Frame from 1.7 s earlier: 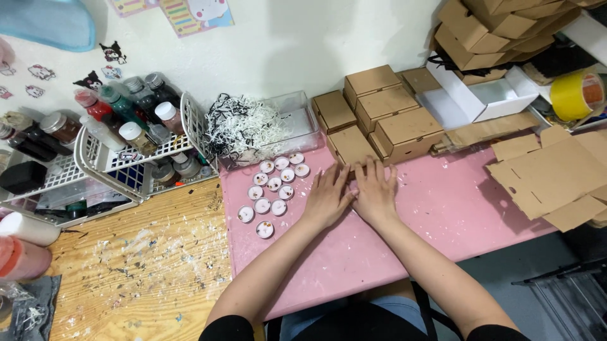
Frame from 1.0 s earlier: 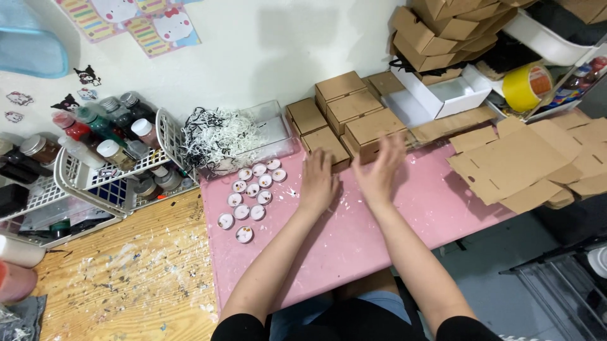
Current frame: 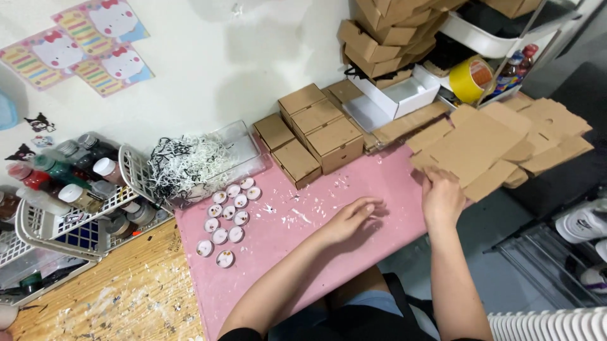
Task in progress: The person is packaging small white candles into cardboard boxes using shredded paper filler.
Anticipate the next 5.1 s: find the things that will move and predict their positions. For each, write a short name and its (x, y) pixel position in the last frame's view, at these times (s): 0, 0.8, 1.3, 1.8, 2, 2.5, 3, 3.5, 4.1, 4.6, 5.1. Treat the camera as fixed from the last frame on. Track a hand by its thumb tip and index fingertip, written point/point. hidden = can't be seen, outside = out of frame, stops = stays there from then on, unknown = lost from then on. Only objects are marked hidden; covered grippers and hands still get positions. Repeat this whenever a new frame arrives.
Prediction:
folding brown cardboard box: (471, 152) (301, 160) (304, 165) (297, 167) (297, 166) (293, 165) (282, 160) (280, 171) (282, 180) stops
left hand: (375, 209)/(384, 203) (255, 196)/(263, 193) (256, 200)/(262, 197) (251, 197)/(254, 183) (245, 197)/(246, 180) (243, 197)/(238, 187) (241, 202)/(238, 186) (235, 209)/(234, 180) (266, 229)/(229, 176) (279, 220)/(258, 183) (268, 215)/(249, 190)
right hand: (423, 178)/(424, 170) (334, 153)/(373, 123) (339, 154)/(337, 144) (319, 167)/(321, 158) (320, 166)/(323, 161) (322, 173)/(339, 151) (291, 208)/(301, 173) (309, 188)/(323, 147) (298, 209)/(301, 163) (298, 202)/(309, 172) (309, 195)/(313, 162)

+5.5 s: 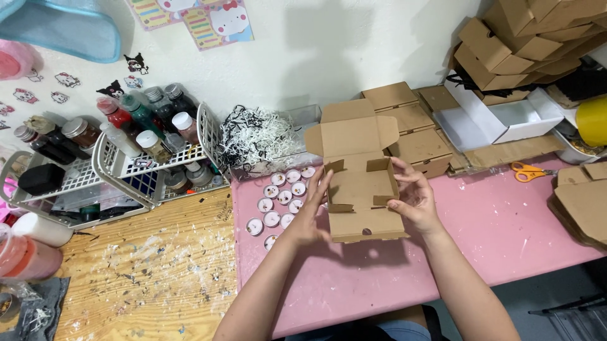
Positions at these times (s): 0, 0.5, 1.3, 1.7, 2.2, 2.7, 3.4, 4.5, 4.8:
folding brown cardboard box: (358, 173) (355, 168) (347, 159) (365, 180) (373, 198) (372, 192) (358, 170) (355, 179) (359, 178)
left hand: (336, 231)/(333, 173) (351, 231)/(328, 169) (338, 207)/(313, 177) (337, 213)/(322, 182) (343, 205)/(345, 191) (360, 225)/(348, 184) (351, 221)/(321, 165) (352, 211)/(318, 168) (347, 207)/(326, 169)
right hand: (389, 204)/(397, 179) (387, 206)/(394, 183) (379, 195)/(385, 171) (378, 199)/(391, 172) (376, 199)/(383, 179) (380, 194)/(380, 183) (367, 219)/(392, 163) (370, 202)/(390, 173) (378, 199)/(395, 171)

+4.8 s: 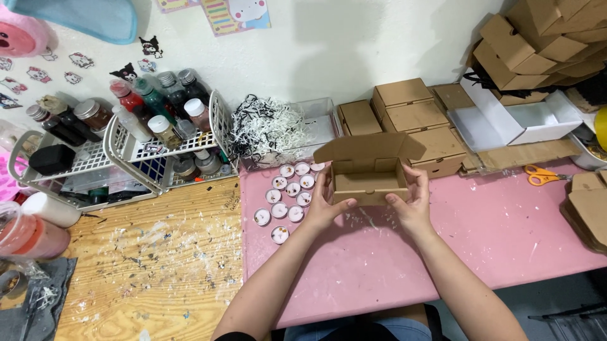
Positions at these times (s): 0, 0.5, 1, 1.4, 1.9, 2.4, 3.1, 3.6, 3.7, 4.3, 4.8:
folding brown cardboard box: (368, 173) (383, 187) (377, 196) (385, 191) (364, 167) (292, 132) (381, 181) (376, 155) (380, 148) (383, 134) (378, 142)
left hand: (355, 201)/(335, 163) (363, 223)/(349, 168) (359, 222)/(348, 172) (363, 236)/(360, 179) (359, 216)/(336, 162) (310, 168)/(279, 148) (366, 217)/(351, 170) (359, 192)/(338, 152) (358, 189)/(341, 152) (358, 193)/(353, 167) (358, 193)/(349, 165)
right hand: (387, 194)/(404, 168) (422, 165)/(426, 160) (411, 179)/(407, 178) (426, 163)/(424, 155) (424, 166)/(414, 158) (331, 219)/(332, 204) (413, 174)/(424, 159) (375, 197)/(382, 183) (375, 197)/(378, 186) (378, 192)/(384, 185) (373, 195)/(379, 183)

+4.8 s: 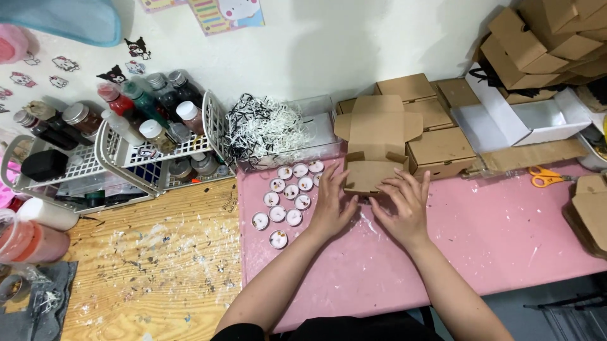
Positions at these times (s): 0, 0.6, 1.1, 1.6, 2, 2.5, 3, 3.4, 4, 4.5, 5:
clump of white shredded paper: hidden hidden (289, 130) (327, 118) (309, 132) (336, 106) (417, 139) (372, 171) (377, 178) stops
left hand: (357, 198)/(347, 169) (288, 150)/(286, 126) (296, 139)/(289, 130) (290, 141)/(298, 133) (309, 148)/(301, 124) (283, 134)/(286, 136) (290, 139)/(290, 121) (365, 185)/(362, 149) (374, 185)/(373, 164) (361, 181)/(369, 161) (359, 192)/(370, 178)
right hand: (372, 200)/(378, 188) (307, 149)/(307, 123) (296, 130)/(293, 126) (336, 117)/(333, 115) (319, 131)/(315, 123) (346, 101)/(342, 99) (442, 131)/(428, 122) (383, 168)/(372, 157) (387, 180)/(384, 166) (390, 184)/(391, 169) (384, 209)/(388, 184)

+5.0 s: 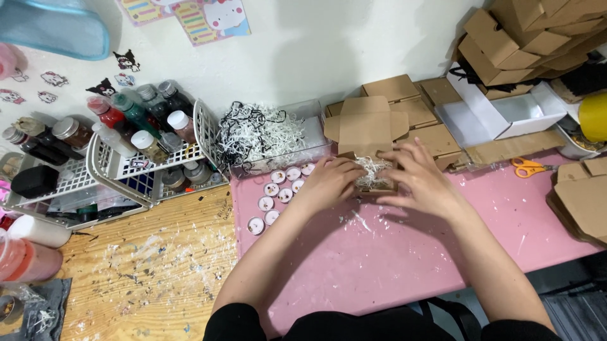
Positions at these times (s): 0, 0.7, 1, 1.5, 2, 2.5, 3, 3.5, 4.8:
clump of white shredded paper: (371, 172) (389, 164) (400, 162) (401, 162) (384, 153) (377, 176) stops
small clear plastic bag: hidden (460, 116) (456, 118) (457, 113) (465, 121) (381, 181) (369, 188) (367, 192) (339, 184)
left hand: (353, 185)/(363, 171) (358, 190)/(368, 177) (371, 188)/(376, 164) (380, 194)/(379, 174) (376, 180)/(381, 167) (380, 176)/(372, 144) (365, 183)/(365, 185) (364, 191)/(364, 189) (329, 190)/(323, 179)
right hand: (379, 201)/(381, 175) (464, 125)/(467, 117) (457, 135)/(458, 128) (455, 129)/(459, 129) (479, 114)/(480, 111) (404, 170)/(409, 170) (378, 184)/(382, 159) (375, 192)/(375, 181) (342, 172)/(340, 154)

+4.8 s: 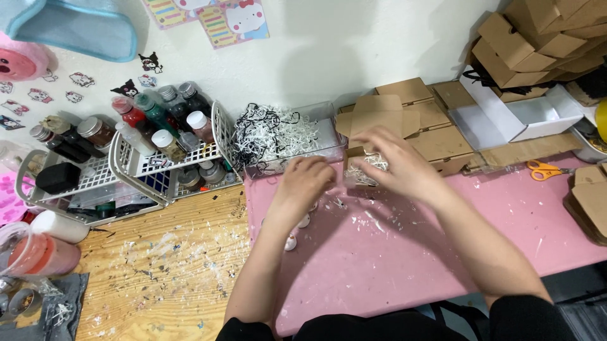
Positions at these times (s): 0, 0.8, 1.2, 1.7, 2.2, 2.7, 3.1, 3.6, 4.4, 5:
small clear plastic bag: (349, 185) (322, 199) (369, 171) (371, 177) (371, 183) (369, 194) (372, 195) (364, 162) (373, 146) (375, 168)
small white tealight candle: hidden (320, 203) (371, 171) (374, 172) (369, 183) (365, 186) (370, 196) (365, 172) (373, 156) (370, 171)
left hand: (339, 190)/(333, 179) (320, 177)/(315, 169) (336, 184)/(331, 176) (362, 196)/(358, 185) (371, 186)/(364, 178) (372, 175)/(364, 166) (372, 183)/(361, 172) (365, 164)/(349, 125) (357, 158)/(351, 132) (343, 159)/(340, 161)
right hand: (353, 172)/(350, 155) (320, 215)/(322, 195) (379, 182)/(380, 155) (385, 178)/(364, 160) (390, 180)/(374, 161) (382, 179)/(378, 174) (379, 170)/(377, 169) (384, 153)/(383, 149) (403, 148)/(400, 119) (396, 164)/(397, 148)

